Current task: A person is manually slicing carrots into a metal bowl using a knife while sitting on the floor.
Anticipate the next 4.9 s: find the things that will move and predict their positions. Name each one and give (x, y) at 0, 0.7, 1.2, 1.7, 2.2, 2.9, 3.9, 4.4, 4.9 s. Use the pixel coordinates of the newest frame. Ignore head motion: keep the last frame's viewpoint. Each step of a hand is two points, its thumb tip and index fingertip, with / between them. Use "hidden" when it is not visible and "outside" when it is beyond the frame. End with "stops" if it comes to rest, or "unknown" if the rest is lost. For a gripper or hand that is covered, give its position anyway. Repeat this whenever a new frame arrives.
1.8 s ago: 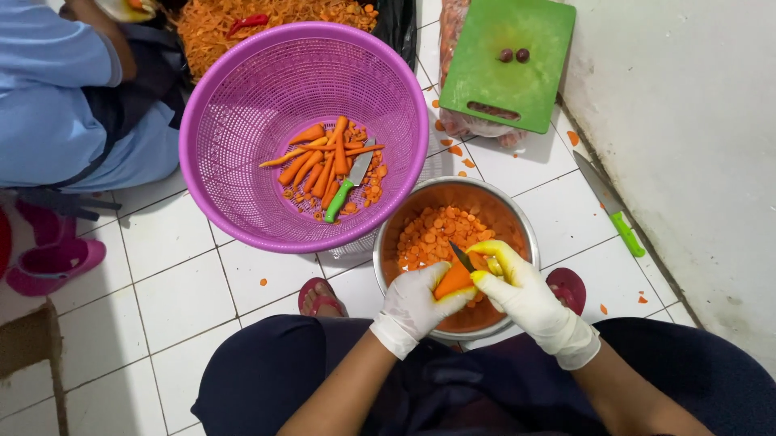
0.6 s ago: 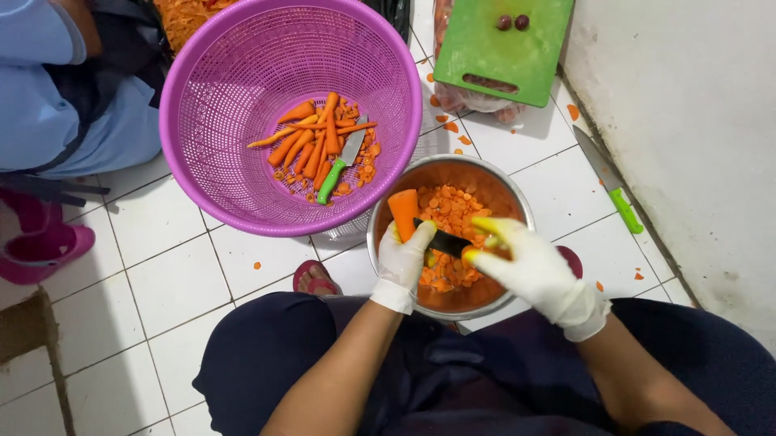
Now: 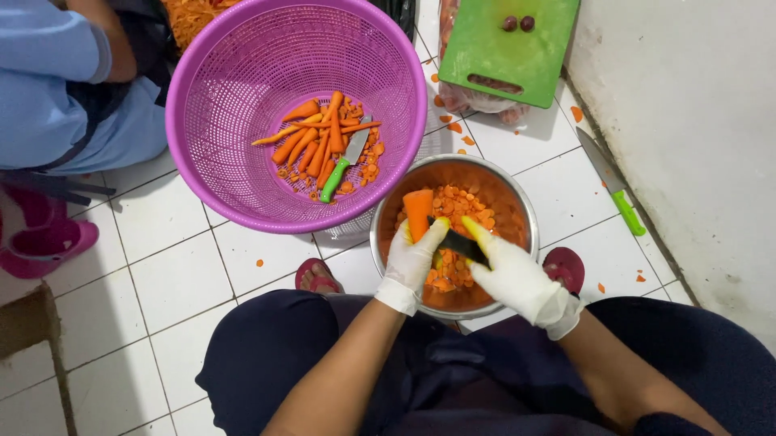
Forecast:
thick peeled carrot: (418, 212) (466, 238) (465, 239) (467, 252) (465, 235) (472, 251) (463, 233) (479, 243) (463, 231)
dark-bladed knife with wooden handle: (466, 248) (499, 235) (497, 235) (490, 239) (504, 241) hidden (498, 247) (499, 231) (496, 245)
left hand: (444, 225)/(431, 223) (475, 261)/(456, 242) (474, 262)/(456, 249) (479, 274)/(462, 252) (473, 259)/(455, 240) (486, 270)/(468, 253) (473, 251)/(454, 244) (492, 264)/(471, 250) (477, 248)/(458, 244)
right hand: (469, 266)/(467, 221) (516, 230)/(490, 202) (504, 241)/(488, 207) (497, 235)/(481, 217) (507, 226)/(485, 205) (487, 220)/(479, 220) (499, 231)/(478, 213) (497, 212)/(484, 205) (498, 234)/(478, 207)

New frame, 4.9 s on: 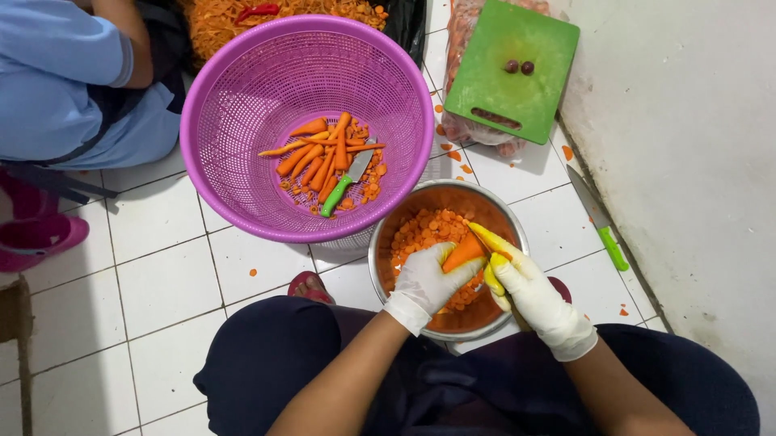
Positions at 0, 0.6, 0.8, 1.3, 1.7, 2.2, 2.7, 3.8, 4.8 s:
thick peeled carrot: (464, 252) (483, 270) (465, 252) (477, 270) (466, 252) (463, 256) (466, 264) (452, 247) hidden
dark-bladed knife with wooden handle: (496, 266) (499, 255) (500, 265) (505, 298) (499, 272) (494, 267) (498, 296) hidden hidden
left hand: (477, 268)/(458, 265) (497, 291)/(478, 271) (482, 269)/(463, 257) (490, 285)/(471, 271) (479, 274)/(465, 260) (477, 277)/(463, 262) (482, 287)/(465, 270) (476, 262)/(457, 245) unknown
right hand: (499, 256)/(481, 230) (503, 236)/(487, 230) (504, 247)/(483, 233) (492, 241)/(488, 233) (501, 252)/(480, 234) (498, 244)/(480, 231) (482, 243)/(477, 236) (484, 236)/(480, 239) outside

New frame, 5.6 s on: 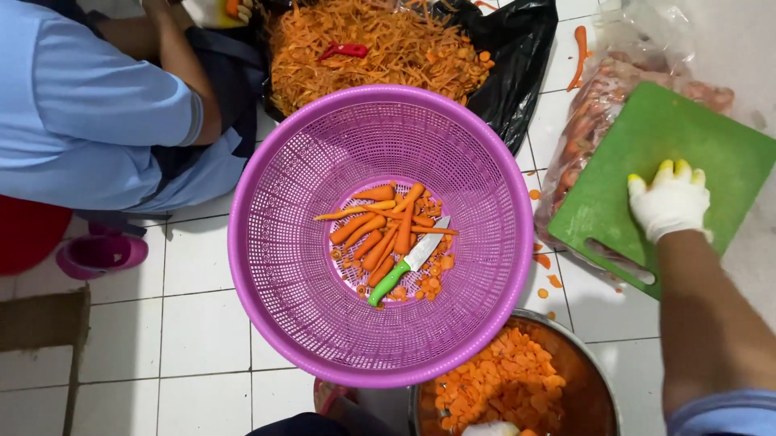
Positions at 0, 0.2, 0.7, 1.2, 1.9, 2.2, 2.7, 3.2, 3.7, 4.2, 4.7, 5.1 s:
right hand: (634, 181)/(669, 165) (653, 166)/(676, 154) outside/(627, 409) outside outside outside outside outside outside outside outside outside

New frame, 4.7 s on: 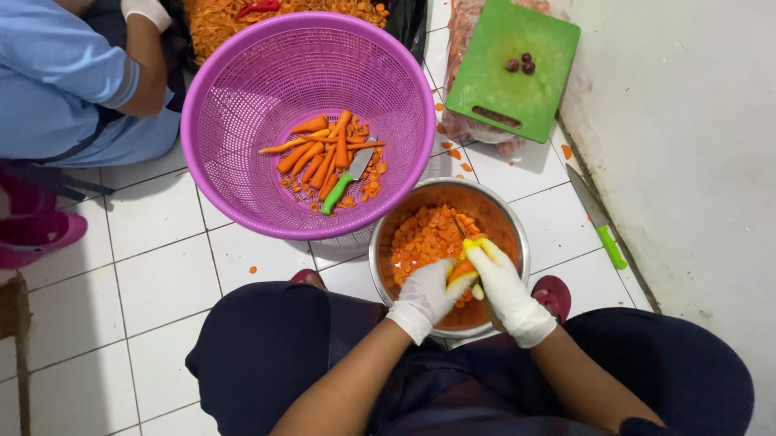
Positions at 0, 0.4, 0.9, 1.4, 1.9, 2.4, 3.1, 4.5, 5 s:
thick peeled carrot: (462, 270) (453, 250) (458, 253) (465, 260) (459, 263) (458, 262) (463, 264) (457, 265) (447, 253)
dark-bladed knife with wooden handle: (477, 264) (483, 269) (485, 267) (489, 268) (479, 266) (480, 269) (484, 272) (479, 279) (491, 270)
left hand: (470, 282)/(457, 270) (452, 264)/(447, 250) (455, 268)/(448, 253) (467, 274)/(458, 257) (462, 276)/(455, 261) (463, 276)/(453, 260) (467, 278)/(458, 263) (459, 276)/(453, 264) (452, 265)/(444, 245)
right hand: (471, 242)/(465, 249) (479, 246)/(478, 228) (489, 245)/(473, 233) (487, 241)/(472, 242) (476, 244)/(465, 244) (472, 243)/(465, 242) (475, 245)/(472, 245) (463, 250)/(462, 251) (481, 243)/(486, 220)

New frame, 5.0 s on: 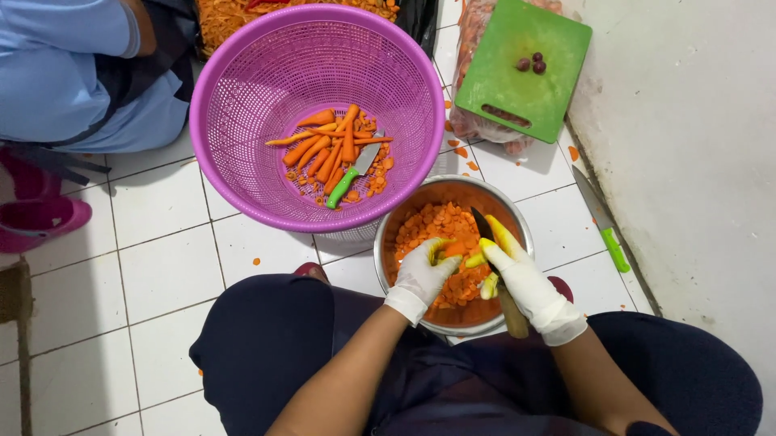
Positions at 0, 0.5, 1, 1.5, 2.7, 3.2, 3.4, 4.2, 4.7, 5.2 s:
dark-bladed knife with wooden handle: (496, 268) (480, 273) (483, 278) (484, 271) (482, 272) (485, 282) (482, 277) (478, 274) (474, 275) (478, 284)
right hand: (487, 241)/(491, 218) (477, 251)/(467, 237) (478, 248)/(467, 242) (483, 243)/(474, 247) (478, 247)/(469, 250) (473, 249)/(464, 252) (475, 249)/(468, 250) (472, 251)/(462, 248) stops

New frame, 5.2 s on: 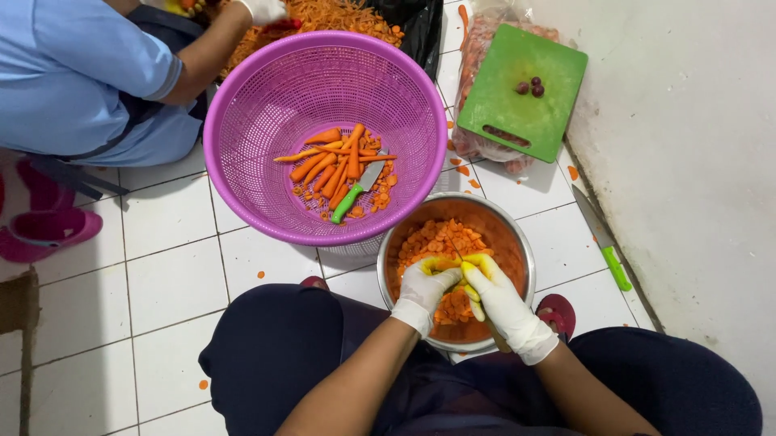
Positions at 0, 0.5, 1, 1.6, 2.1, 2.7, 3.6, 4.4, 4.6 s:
dark-bladed knife with wooden handle: (479, 296) (481, 303) (474, 291) (475, 287) (478, 286) (474, 292) (468, 275) (470, 303) hidden
left hand: (462, 275)/(454, 265) (462, 281)/(454, 272) (458, 268)/(450, 260) (458, 268)/(451, 258) (458, 268)/(449, 257) (458, 276)/(453, 266) (420, 260)/(409, 253) (353, 183)/(350, 174) (351, 181)/(357, 166)
right hand: (468, 265)/(460, 262) (469, 262)/(462, 268) (466, 266)/(460, 256) (474, 265)/(464, 254) (483, 261)/(463, 278) (468, 262)/(459, 262) (473, 289)/(496, 238) (475, 324)/(473, 302) unknown

